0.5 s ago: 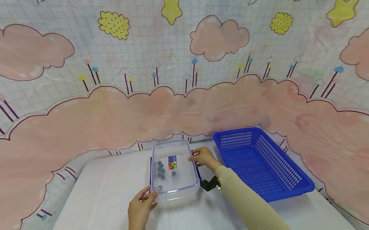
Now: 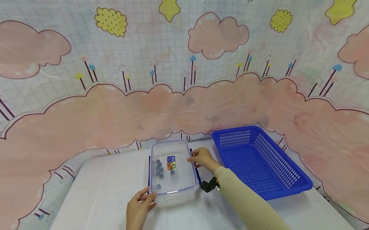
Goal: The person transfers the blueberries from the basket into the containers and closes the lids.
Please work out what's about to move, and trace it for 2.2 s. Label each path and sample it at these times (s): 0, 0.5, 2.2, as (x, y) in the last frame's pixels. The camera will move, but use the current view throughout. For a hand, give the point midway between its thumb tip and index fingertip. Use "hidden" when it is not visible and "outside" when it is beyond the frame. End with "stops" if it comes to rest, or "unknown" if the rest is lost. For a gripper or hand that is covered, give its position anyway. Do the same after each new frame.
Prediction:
left hand: (148, 189) (148, 163) (147, 165)

